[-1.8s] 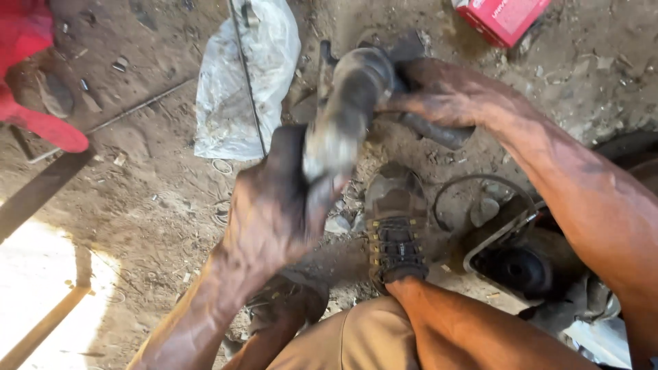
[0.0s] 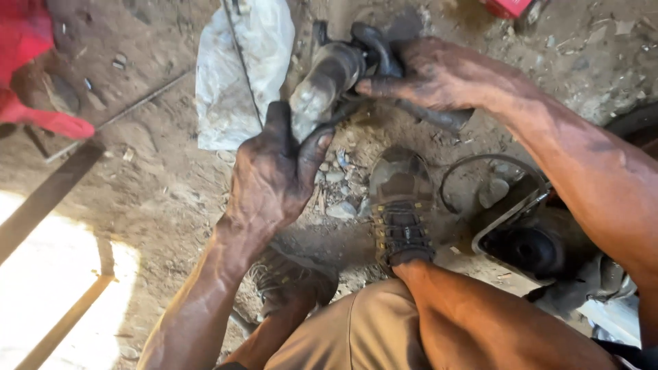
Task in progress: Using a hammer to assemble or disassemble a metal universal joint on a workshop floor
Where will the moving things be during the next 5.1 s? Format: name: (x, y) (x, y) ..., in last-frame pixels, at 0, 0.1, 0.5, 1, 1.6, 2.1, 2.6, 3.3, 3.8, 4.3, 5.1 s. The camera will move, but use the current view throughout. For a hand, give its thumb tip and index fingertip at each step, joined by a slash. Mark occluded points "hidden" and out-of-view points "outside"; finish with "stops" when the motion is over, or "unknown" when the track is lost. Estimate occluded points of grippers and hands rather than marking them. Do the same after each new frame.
ball-peen hammer: (311, 111) (324, 127) (333, 130) (345, 125) (192, 120) (175, 125) stops
metal universal joint yoke assembly: (372, 64) (383, 81) (386, 77) (385, 68) (377, 79) (372, 91) (376, 164) (354, 212) (341, 242) (366, 119) (371, 103)
left hand: (328, 142)/(297, 98) (340, 145)/(308, 91) (342, 157)/(317, 115) (361, 157)/(325, 101) (187, 110)/(211, 131) (381, 125)/(335, 50) (384, 196)/(351, 126) (328, 212)/(331, 193) (323, 279)/(316, 284) (372, 159)/(329, 59) (295, 48)/(351, 70)
right hand: (377, 95)/(394, 94) (396, 97)/(392, 99) (419, 93)/(396, 88) (418, 85)/(405, 67) (384, 97)/(419, 99) (383, 111)/(386, 95) (388, 186)/(394, 136) (371, 201)/(365, 176) (376, 233)/(353, 214) (382, 168)/(364, 101) (394, 105)/(374, 114)

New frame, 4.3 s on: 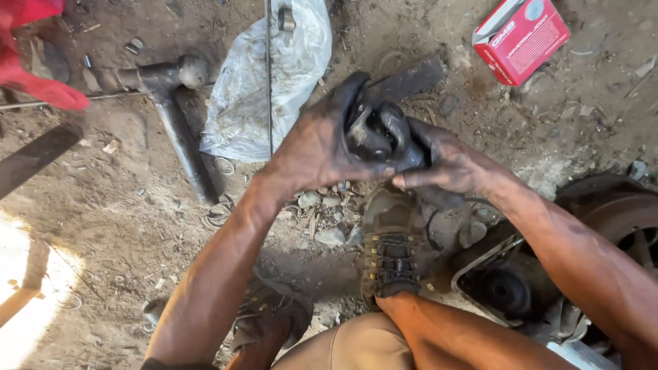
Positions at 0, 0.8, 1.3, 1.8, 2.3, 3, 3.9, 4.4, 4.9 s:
ball-peen hammer: (170, 111) (170, 111) (170, 111) (170, 111) (170, 115) (163, 116) (173, 127) (333, 178) (318, 182)
metal universal joint yoke assembly: (389, 139) (396, 125) (404, 72) (402, 89) (386, 92) (395, 103) (382, 115) (393, 108) (384, 95)
left hand: (392, 177)/(364, 76) (350, 60)/(374, 91) (395, 103)/(395, 39) (365, 107)/(396, 96) (203, 153)/(158, 138) (372, 135)/(362, 74) (199, 150)/(193, 152) (343, 199)/(341, 192) (354, 189)/(330, 177)
right hand: (399, 187)/(383, 122) (421, 129)/(388, 136) (414, 104)/(412, 75) (401, 126)/(418, 75) (404, 110)/(398, 80) (409, 134)/(415, 64) (407, 128)/(398, 91) (414, 147)/(410, 104) (395, 128)/(412, 75)

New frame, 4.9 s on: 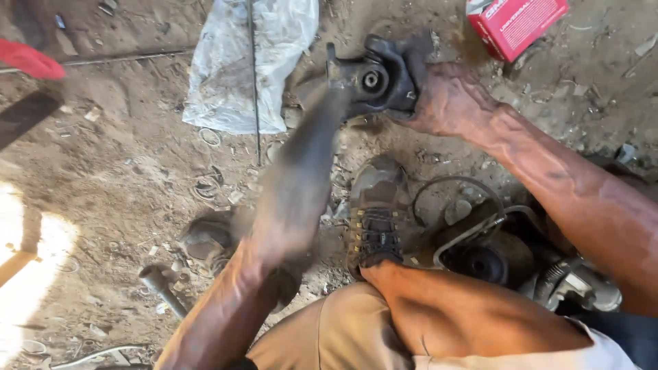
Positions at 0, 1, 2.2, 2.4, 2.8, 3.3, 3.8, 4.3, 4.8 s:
ball-peen hammer: (303, 164) (323, 135) (329, 131) (291, 139) (340, 122) (340, 118) (338, 122) (168, 124) (176, 136)
metal universal joint yoke assembly: (376, 82) (389, 99) (389, 101) (390, 94) (398, 97) (395, 96) (396, 96) (395, 91) (407, 75)
left hand: (338, 172)/(319, 161) (332, 182)/(332, 173) (341, 157)/(341, 164) (332, 165)/(344, 198) (346, 152)/(343, 165) (339, 148)/(341, 141) (337, 145)/(337, 152) (175, 133)/(183, 161) (372, 111)/(353, 83)
right hand: (386, 115)/(404, 64) (388, 126)/(412, 81) (385, 120)/(407, 88) (388, 112)/(410, 81) (392, 110)/(415, 83) (395, 107)/(417, 82) (398, 106)/(419, 83) (396, 113)/(415, 91) (390, 113)/(407, 97)

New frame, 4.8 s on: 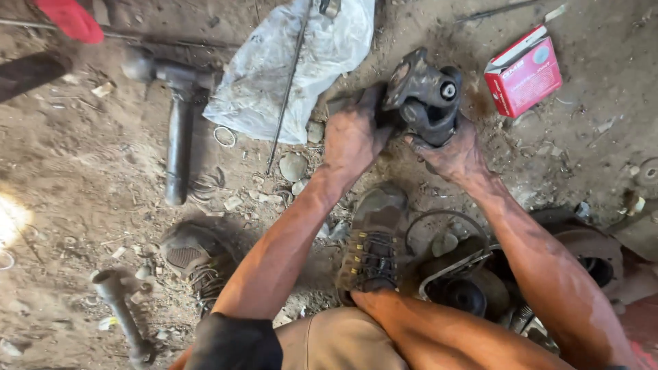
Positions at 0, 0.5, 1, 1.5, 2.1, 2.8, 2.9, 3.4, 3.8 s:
metal universal joint yoke assembly: (430, 98) (434, 98) (434, 95) (437, 109) (431, 108) (421, 105) (422, 108) (413, 113) (409, 118)
dark metal bearing cap: hidden hidden hidden (396, 123) (372, 114) hidden hidden hidden hidden
left hand: (393, 126)/(379, 96) (404, 107)/(401, 103) (401, 107)/(399, 101) (411, 131)/(398, 114) (373, 121)/(381, 106) (391, 82)/(396, 77) (381, 82)/(393, 76) (370, 89)/(387, 72) (291, 78)/(277, 73)
right hand: (409, 130)/(425, 118) (402, 131)/(408, 125) (421, 137)/(417, 135) (445, 152)/(415, 133) (437, 151)/(415, 151) (409, 151)/(416, 129) (404, 147)/(425, 111) (398, 142)/(415, 115) (394, 149)/(405, 114)

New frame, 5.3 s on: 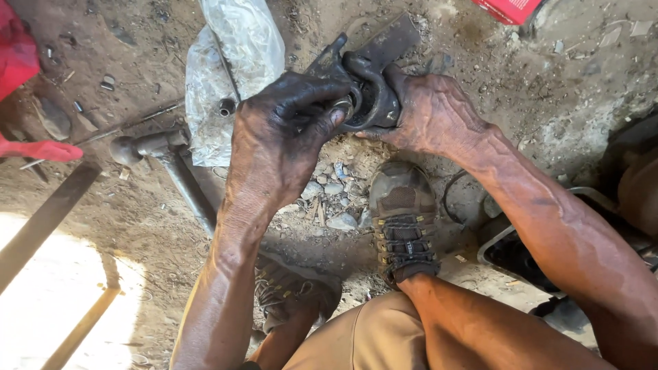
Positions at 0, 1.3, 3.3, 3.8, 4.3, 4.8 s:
left hand: (342, 109)/(345, 95) (336, 107)/(343, 82) (349, 110)/(363, 97) (336, 115)/(364, 98) (361, 121)/(357, 93) (364, 112)/(336, 39)
right hand: (356, 133)/(381, 92) (361, 129)/(381, 90) (358, 108)/(365, 107) (366, 114)/(390, 122) (367, 114)/(386, 126) (362, 114)/(381, 124)

